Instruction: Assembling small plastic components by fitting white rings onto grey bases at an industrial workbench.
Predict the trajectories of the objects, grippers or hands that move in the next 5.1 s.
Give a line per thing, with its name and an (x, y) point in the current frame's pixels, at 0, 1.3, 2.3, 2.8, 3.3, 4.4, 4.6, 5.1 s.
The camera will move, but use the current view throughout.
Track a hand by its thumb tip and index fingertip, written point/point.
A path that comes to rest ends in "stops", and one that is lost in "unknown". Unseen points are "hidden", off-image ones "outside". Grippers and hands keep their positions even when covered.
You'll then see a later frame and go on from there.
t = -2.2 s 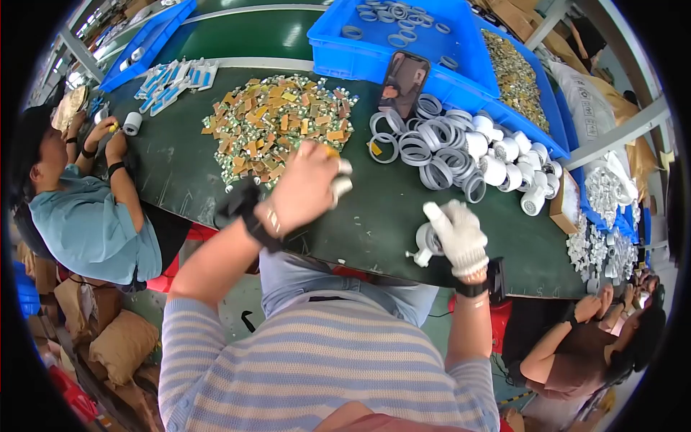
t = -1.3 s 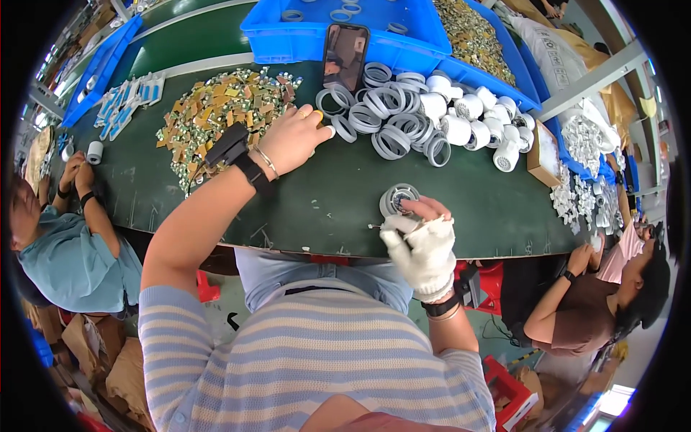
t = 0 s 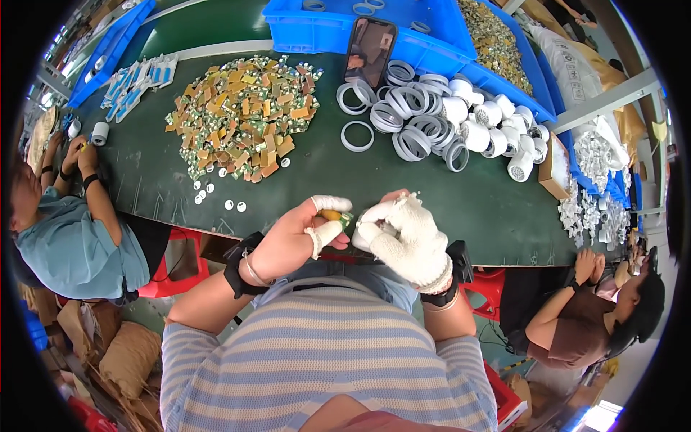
white plastic housing with grey ring: (373, 232) (372, 227) (254, 233) (133, 115) stops
small circuit board: (344, 220) (353, 238) (242, 201) hidden hidden hidden hidden hidden
white plastic housing: (520, 166) (520, 166) (520, 166) (538, 174) (473, 214) (369, 223) (341, 232) (366, 214)
grey plastic ring: hidden hidden hidden hidden hidden (395, 231) (369, 225) (365, 233)
left hand: (336, 227)/(347, 209) (347, 249)/(351, 232) (233, 206)/(230, 188) (189, 181)/(179, 147) (348, 224)/(372, 226) (350, 245)/(375, 213) (327, 252)/(351, 223) (347, 255)/(347, 186)
right hand: (367, 232)/(370, 226) (369, 244)/(371, 235) (395, 236)/(396, 219) (516, 165)/(531, 155) (438, 226)/(452, 190) (429, 216)/(408, 219) (399, 237)/(404, 200) (388, 243)/(379, 230)

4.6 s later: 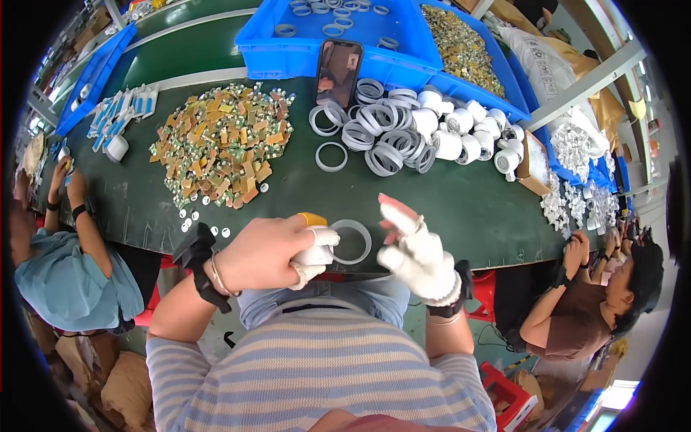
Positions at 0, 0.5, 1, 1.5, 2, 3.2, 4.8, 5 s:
white plastic housing: (314, 249) (331, 231) (326, 230) (321, 255) (300, 238) (306, 258) (352, 250) (352, 251)
grey plastic ring: (348, 241) (344, 249) (342, 253) (353, 254) (332, 243) hidden hidden hidden
left hand: (310, 271)/(330, 241) (327, 271)/(324, 205) (335, 284)/(320, 204) (347, 290)/(343, 225) (328, 278)/(320, 213) (335, 292)/(335, 242) (325, 275)/(327, 256) (323, 273)/(325, 257)
right hand: (378, 250)/(379, 214) (366, 256)/(356, 245) (364, 260)/(357, 247) (341, 260)/(345, 221) (338, 247)/(333, 216) (306, 274)/(320, 229) (346, 261)/(348, 259) (346, 266)/(347, 260)

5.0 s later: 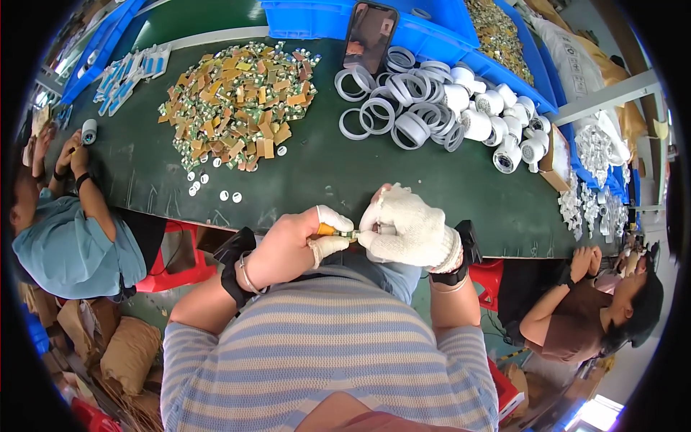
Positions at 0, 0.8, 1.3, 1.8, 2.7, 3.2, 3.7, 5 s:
white plastic housing: (382, 228) (378, 230) (365, 224) (361, 228) (88, 126) stops
small circuit board: (349, 234) (349, 232) (348, 236) (335, 228) hidden hidden hidden hidden
white plastic housing: hidden hidden hidden hidden (396, 213) (306, 208) (324, 239) (347, 203)
grey plastic ring: hidden hidden hidden hidden hidden (378, 112) (368, 227) (353, 226)
left hand: (340, 246)/(343, 229) (341, 244)/(345, 228) (338, 245)/(340, 230) (325, 239)/(328, 221) (346, 248)/(359, 182) (321, 232)/(311, 179) (312, 246)/(358, 226) (346, 262)/(335, 168)
right hand: (366, 242)/(367, 235) (363, 237)/(366, 232) (358, 241)/(363, 233) (352, 239)/(355, 220) (385, 240)/(416, 186) (373, 131)/(379, 129) (388, 239)/(386, 220) (378, 236)/(372, 220)

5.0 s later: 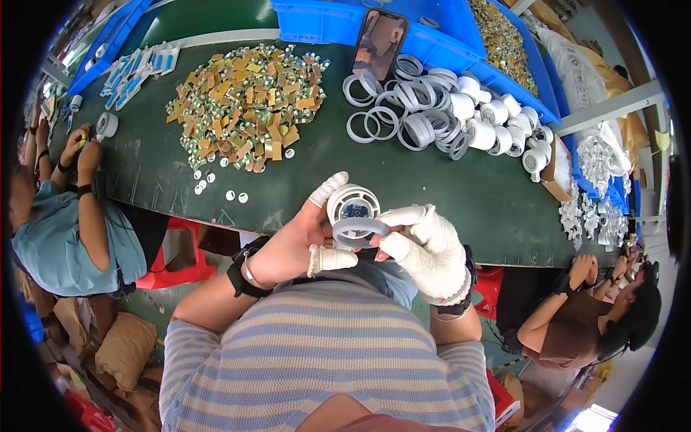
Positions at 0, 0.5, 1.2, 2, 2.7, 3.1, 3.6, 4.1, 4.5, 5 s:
white plastic housing: (353, 207) (355, 220) (359, 240) (416, 198) (422, 196) (420, 192) (386, 217) (382, 222) (377, 223) (370, 220)
grey plastic ring: (360, 230) (360, 234) (368, 240) (424, 193) (425, 192) (427, 188) (379, 211) (375, 214) (371, 216) (362, 214)
small circuit board: hidden hidden hidden hidden (283, 166) (286, 168) (356, 219) (353, 227) (357, 228) (351, 229)
right hand: (383, 240)/(378, 224) (383, 242)/(377, 226) (340, 252)/(361, 210) (435, 188)/(440, 176) (402, 231)/(413, 216) (402, 214)/(409, 205) (374, 228)/(376, 225) (372, 230)/(374, 228) (371, 234)/(375, 227) (359, 238)/(363, 227)

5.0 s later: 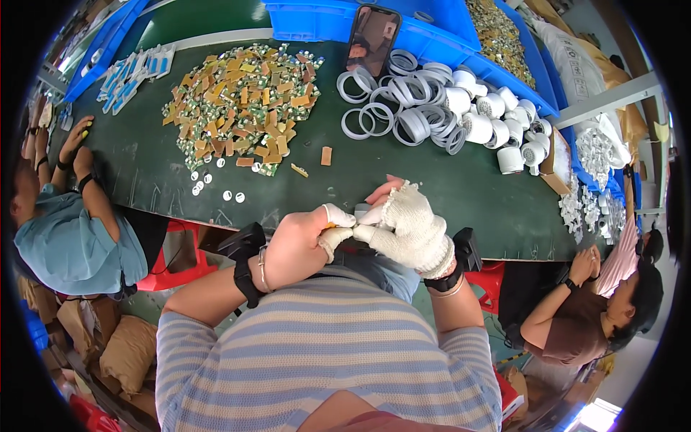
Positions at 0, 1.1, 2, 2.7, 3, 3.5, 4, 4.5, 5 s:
white plastic housing: (370, 218) (98, 126) stops
white plastic housing: hidden (490, 179) (312, 226) (333, 215) (331, 212) (331, 198) (348, 191) (347, 192) (364, 231)
grey plastic ring: hidden (385, 122) (377, 222) (359, 201) (369, 208) (393, 188) (356, 215) (356, 212) (370, 234)
left hand: (345, 236)/(347, 225) (341, 234)/(343, 180) (311, 255)/(332, 202) (316, 242)/(346, 201) (317, 235)/(350, 200) (341, 217)/(341, 161) (351, 247)/(334, 160) (351, 248)/(328, 160) (366, 270)/(379, 215)
right hand: (360, 237)/(364, 226) (481, 183)/(490, 165) (411, 220)/(397, 221) (366, 236)/(371, 205) (387, 232)/(383, 217) (386, 219)/(391, 204) (376, 226)/(382, 208) (371, 227)/(378, 207) (348, 254)/(365, 208)

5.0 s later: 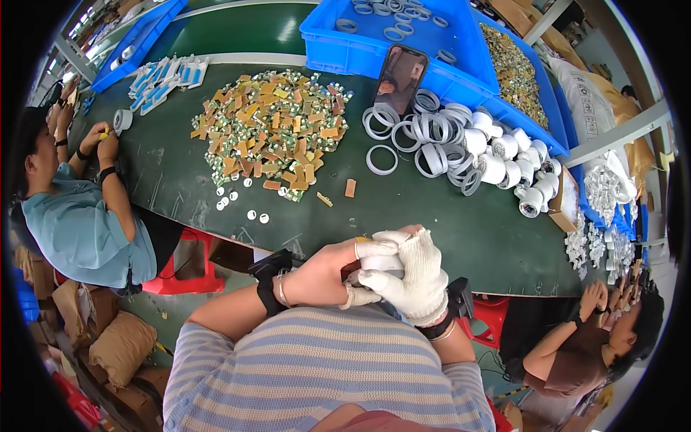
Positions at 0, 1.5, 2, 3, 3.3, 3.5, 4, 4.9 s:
white plastic housing: (378, 259) (425, 224) (399, 244) (387, 255) (388, 252) (383, 249) (330, 249) (153, 106)
grey plastic ring: (384, 262) (431, 219) hidden hidden hidden hidden hidden hidden
small circuit board: (324, 199) (349, 232) (365, 254) (368, 253) (368, 254) (369, 258) (306, 220) hidden
left hand: (376, 296)/(392, 245) (352, 242)/(356, 226) (358, 264)/(369, 245) (360, 266)/(368, 249) (358, 266)/(366, 249) (359, 267)/(367, 251) (295, 231)/(296, 208) (368, 278)/(383, 227)
right hand: (361, 280)/(381, 238) (419, 242)/(423, 241) (382, 257)/(384, 250) (380, 262)/(385, 256) (375, 267)/(384, 257) (374, 266)/(384, 260) (378, 268)/(387, 238) (423, 265)/(445, 237)

